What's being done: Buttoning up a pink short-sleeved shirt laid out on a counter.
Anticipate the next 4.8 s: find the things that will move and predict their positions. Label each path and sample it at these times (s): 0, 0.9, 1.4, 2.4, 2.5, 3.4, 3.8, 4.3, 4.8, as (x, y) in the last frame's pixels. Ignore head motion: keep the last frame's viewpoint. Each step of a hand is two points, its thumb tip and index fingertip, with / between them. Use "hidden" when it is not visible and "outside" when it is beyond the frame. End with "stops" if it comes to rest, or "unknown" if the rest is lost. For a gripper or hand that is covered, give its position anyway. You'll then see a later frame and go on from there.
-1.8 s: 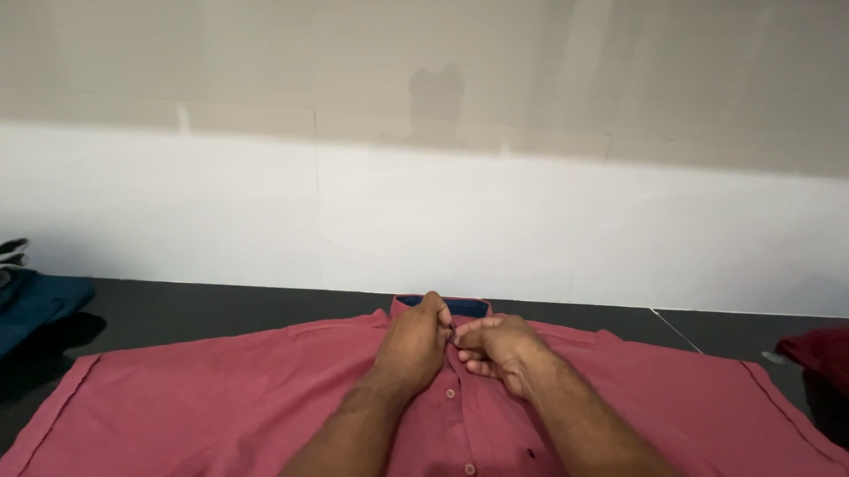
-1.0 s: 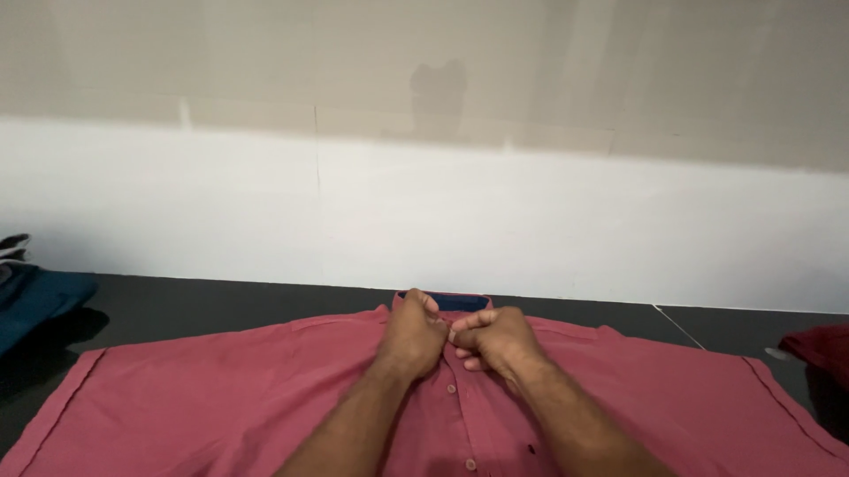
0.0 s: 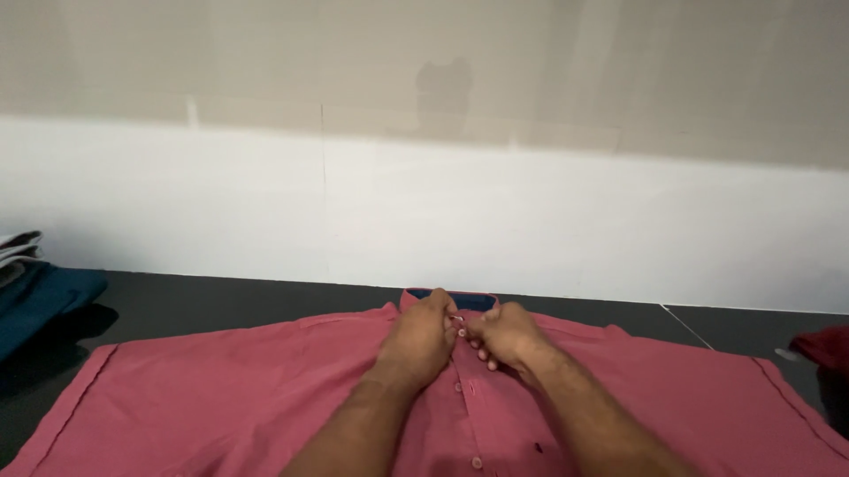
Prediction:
left hand: (449, 324)/(447, 317) (419, 325)/(402, 300) (434, 336)/(429, 318) (450, 369)/(449, 360) (452, 373)/(451, 366) (450, 371)/(447, 370) (450, 368)/(450, 369) (460, 371)/(456, 362) (464, 360)/(463, 358)
right hand: (472, 321)/(473, 336) (519, 325)/(533, 306) (516, 325)/(531, 315) (466, 366)/(480, 369) (465, 367)/(480, 371) (465, 372)/(470, 370) (469, 373)/(480, 376) (486, 361)/(481, 364) (482, 355)/(479, 360)

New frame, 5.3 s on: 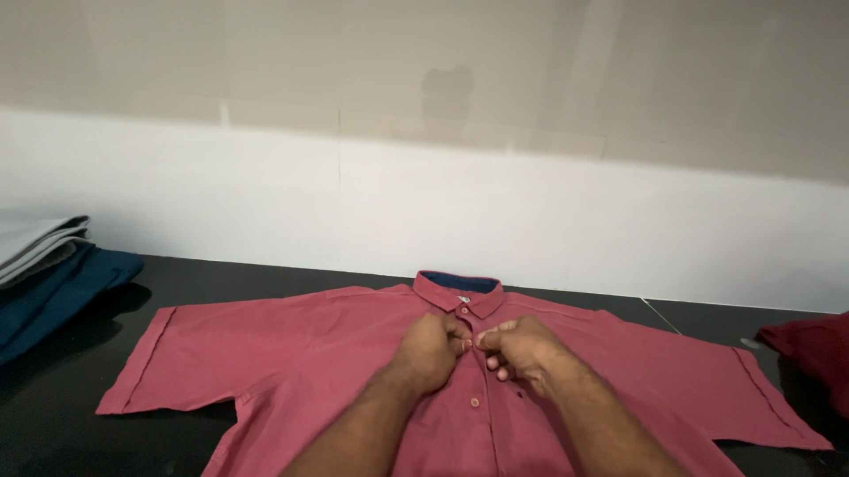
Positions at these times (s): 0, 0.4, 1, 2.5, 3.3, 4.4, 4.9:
left hand: (466, 344)/(467, 344) (462, 343)/(464, 337) (464, 343)/(460, 333) (476, 363)/(457, 340) (369, 321)/(347, 306) (489, 376)/(479, 340) (487, 375)/(478, 340)
right hand: (482, 339)/(478, 344) (484, 338)/(479, 343) (484, 345)/(475, 338) (509, 335)/(512, 329) (487, 348)/(508, 323) (657, 344)/(674, 339) (669, 361)/(679, 350)

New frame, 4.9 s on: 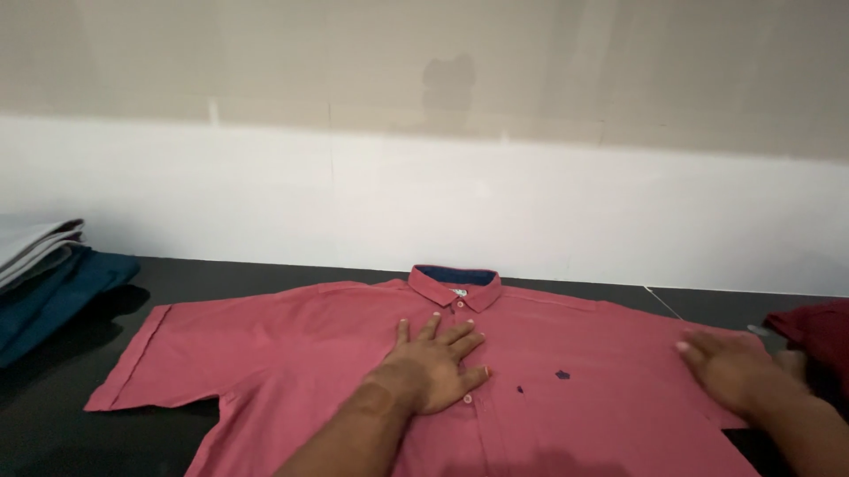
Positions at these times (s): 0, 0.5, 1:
left hand: (488, 371)/(479, 334) (490, 369)/(480, 332) (479, 362)/(456, 339)
right hand: (676, 349)/(686, 337) (563, 341)/(561, 318) (508, 372)/(520, 337)

